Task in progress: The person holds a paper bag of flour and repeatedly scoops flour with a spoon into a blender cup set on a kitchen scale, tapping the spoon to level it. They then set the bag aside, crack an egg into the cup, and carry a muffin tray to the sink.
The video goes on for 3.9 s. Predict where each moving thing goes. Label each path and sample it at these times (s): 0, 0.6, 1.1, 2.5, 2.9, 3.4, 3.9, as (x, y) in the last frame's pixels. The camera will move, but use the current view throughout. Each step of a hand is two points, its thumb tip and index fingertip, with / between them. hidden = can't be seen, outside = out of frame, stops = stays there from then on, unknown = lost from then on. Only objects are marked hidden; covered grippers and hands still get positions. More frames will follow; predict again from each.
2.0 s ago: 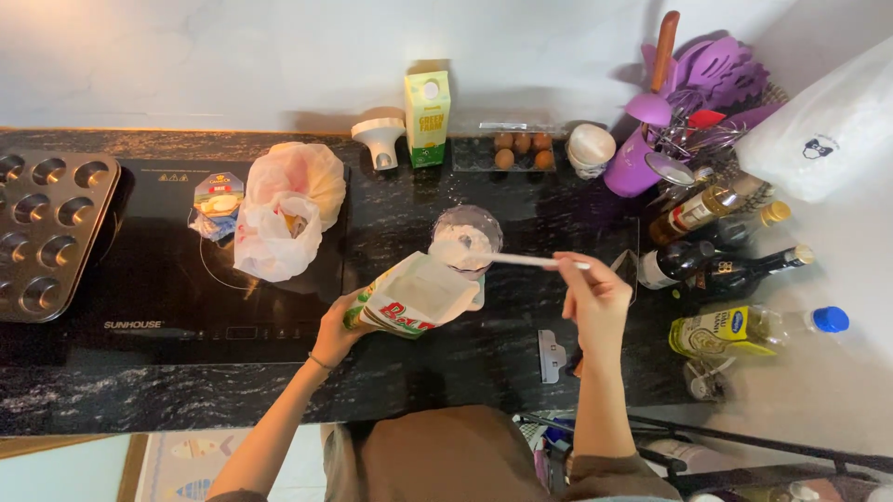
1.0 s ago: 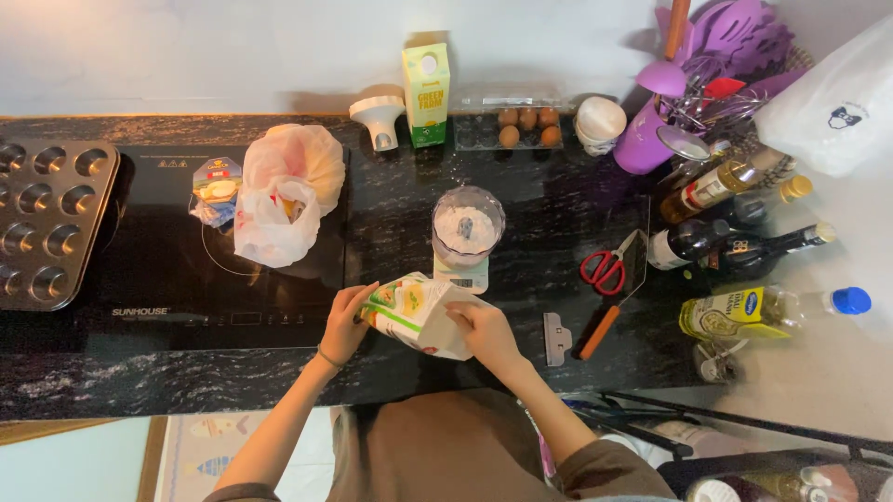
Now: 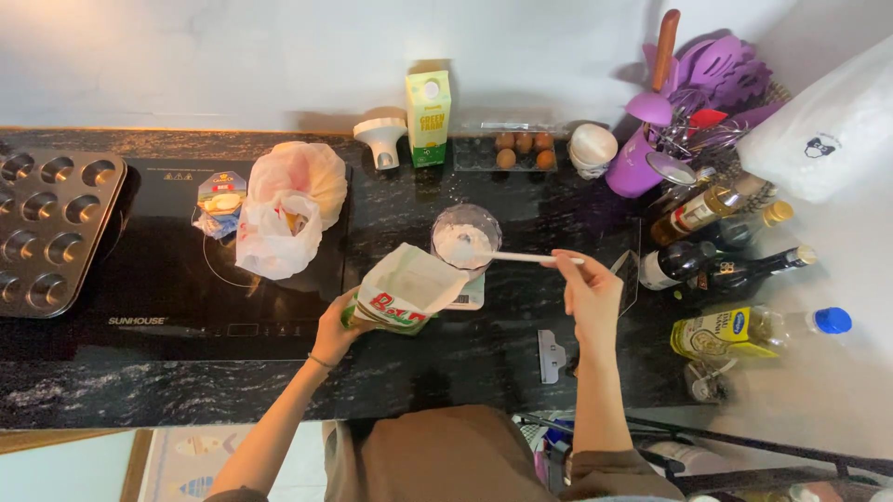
long white plastic spoon: (516, 257) (505, 242) (488, 287) hidden (456, 297) (517, 256) (500, 246)
right hand: (560, 259)/(552, 253) (521, 250)/(524, 241) (530, 288)/(527, 277) (461, 315)/(450, 305) (487, 289)/(480, 286) (562, 257)/(555, 252) (522, 258)/(521, 249)

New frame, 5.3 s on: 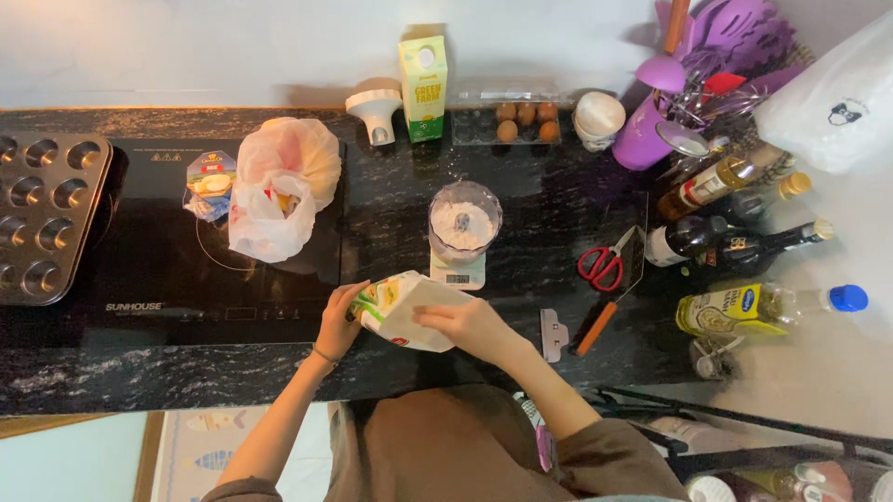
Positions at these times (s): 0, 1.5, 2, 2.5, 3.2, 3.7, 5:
white and green flour bag: (409, 311) (416, 300) (410, 288) (412, 286) (411, 298) (407, 305) (402, 283)
long white plastic spoon: hidden (453, 296) (482, 264) (493, 226) (484, 292) hidden (506, 237)
right hand: (438, 326)/(420, 316) (465, 294)/(459, 290) (531, 262)/(522, 256) (515, 235)/(516, 225) (526, 290)/(523, 281) (438, 308)/(433, 300) (539, 241)/(534, 234)

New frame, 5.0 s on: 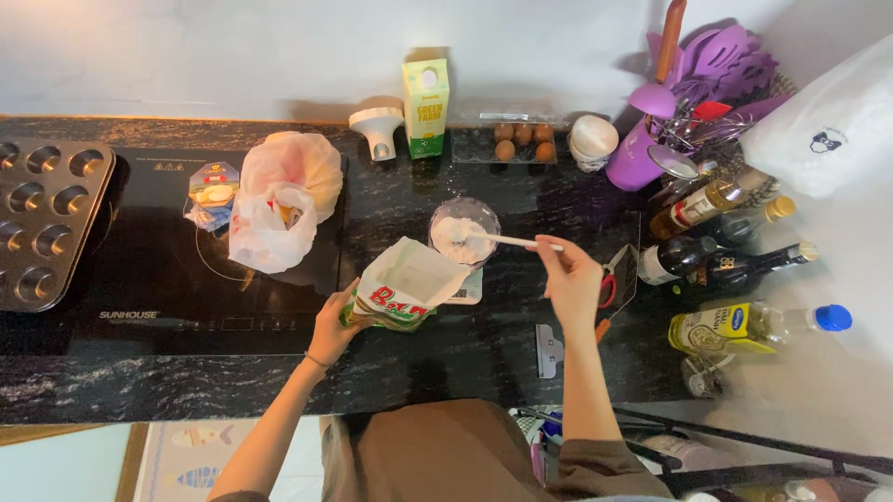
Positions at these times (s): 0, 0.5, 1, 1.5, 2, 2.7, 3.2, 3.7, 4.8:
white and green flour bag: (405, 286) (405, 288) (405, 291) (408, 318) (410, 321) (407, 295) (405, 297) (409, 315) (407, 331)
long white plastic spoon: (509, 240) (486, 250) (491, 270) (433, 314) (447, 315) (498, 266) (496, 250) (468, 299) (448, 320)
left hand: (373, 324)/(358, 277) (373, 324)/(358, 278) (370, 321)/(356, 278) (367, 326)/(365, 288) (364, 324)/(363, 288) (371, 326)/(355, 287) (370, 327)/(355, 287) (365, 330)/(356, 292) (359, 333)/(363, 299)
right hand: (542, 245)/(537, 238) (510, 264)/(510, 251) (543, 270)/(537, 260) (444, 319)/(435, 310) (447, 317)/(443, 311) (538, 266)/(529, 261) (520, 264)/(519, 251) (499, 299)/(497, 287) (444, 322)/(442, 316)

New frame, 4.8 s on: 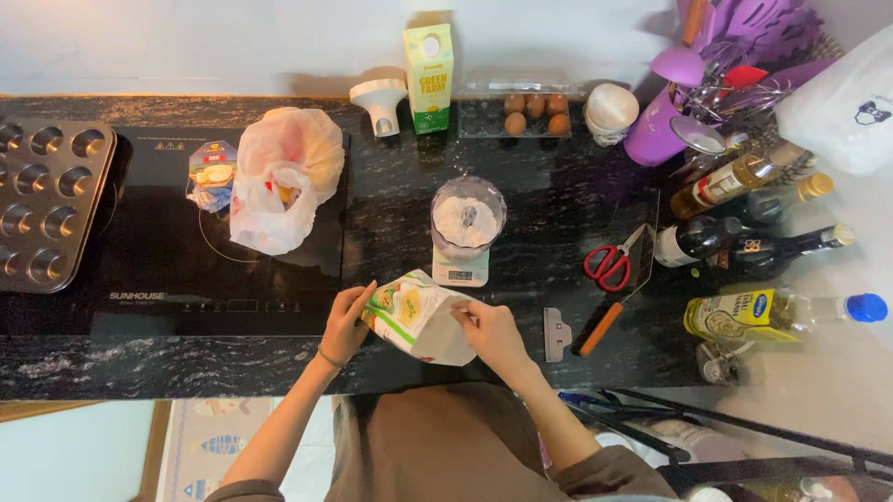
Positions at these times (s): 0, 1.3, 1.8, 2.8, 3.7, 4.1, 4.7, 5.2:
white and green flour bag: (419, 318) (415, 292) (412, 284) (412, 299) (413, 309) (416, 308) (416, 286) (414, 283)
long white plastic spoon: (460, 311) (446, 290) (523, 246) (439, 296) hidden hidden (463, 278) (517, 241)
right hand: (455, 313)/(454, 307) (476, 288)/(468, 283) (560, 260)/(553, 250) (454, 304)/(453, 294) (436, 296)/(437, 290) (439, 294)/(436, 289) (505, 275)/(496, 271) (545, 260)/(544, 247)

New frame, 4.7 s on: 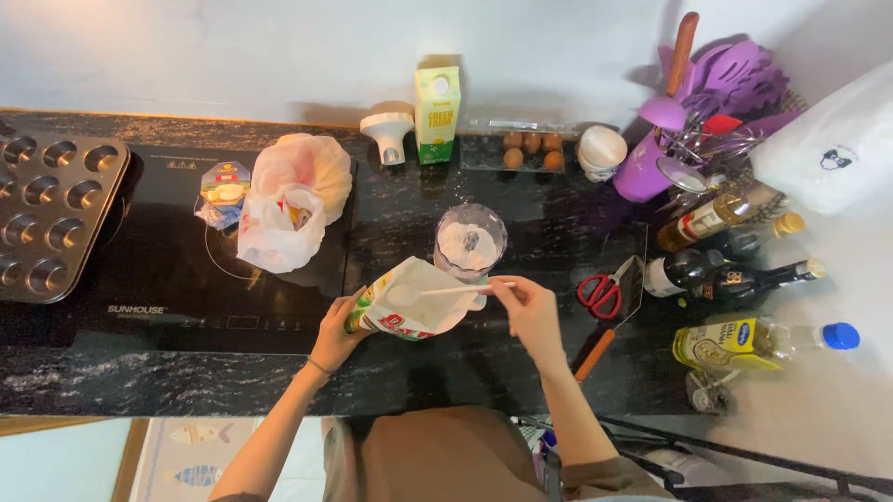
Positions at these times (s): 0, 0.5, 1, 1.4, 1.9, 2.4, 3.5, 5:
white and green flour bag: (412, 300) (410, 296) (407, 295) (406, 301) (406, 324) (408, 324) (411, 304) (414, 311)
long white plastic spoon: (456, 289) (507, 251) (515, 245) (476, 291) (459, 306) (445, 319) (440, 298) (485, 297)
right hand: (497, 284)/(489, 281) (535, 268)/(534, 256) (554, 262)/(550, 253) (515, 286)/(511, 278) (429, 316)/(429, 307) (432, 319)/(431, 314) (466, 293)/(459, 290) (524, 298)/(520, 288)

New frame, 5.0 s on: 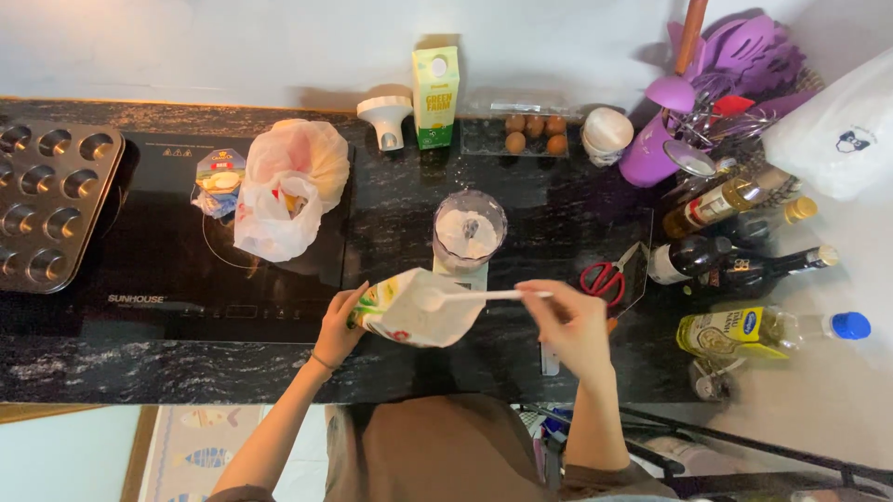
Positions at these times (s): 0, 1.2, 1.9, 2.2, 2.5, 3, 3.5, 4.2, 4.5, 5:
long white plastic spoon: (487, 294) (454, 316) (447, 310) (456, 291) (488, 276) (530, 233) (517, 232) (498, 277) hidden hidden
right hand: (527, 296)/(522, 285) (440, 315)/(440, 307) (445, 311)/(439, 308) (492, 290)/(483, 286) (541, 279)/(529, 274) (563, 250)/(561, 240) (545, 256)/(544, 242) (549, 281)/(542, 269) (459, 322)/(455, 309) (446, 334)/(433, 317)

